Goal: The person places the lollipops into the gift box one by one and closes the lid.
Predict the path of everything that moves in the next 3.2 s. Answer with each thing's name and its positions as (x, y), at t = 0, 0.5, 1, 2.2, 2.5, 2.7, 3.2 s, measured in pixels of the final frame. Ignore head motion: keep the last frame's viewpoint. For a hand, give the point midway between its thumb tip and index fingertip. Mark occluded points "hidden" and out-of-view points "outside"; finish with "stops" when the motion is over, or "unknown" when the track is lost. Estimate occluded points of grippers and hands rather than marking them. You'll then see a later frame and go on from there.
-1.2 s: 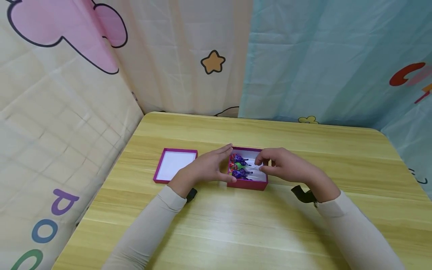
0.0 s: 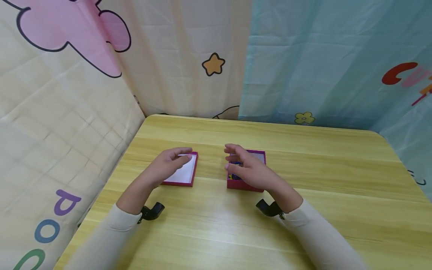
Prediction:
magenta gift box lid with white interior: (181, 169) (181, 169) (181, 169) (187, 155) (193, 149) (202, 146) (228, 138)
left hand: (190, 154) (164, 158) (156, 160) (165, 147) (169, 140) (179, 138) (206, 134)
right hand: (222, 156) (196, 167) (188, 172) (200, 156) (209, 151) (219, 148) (245, 138)

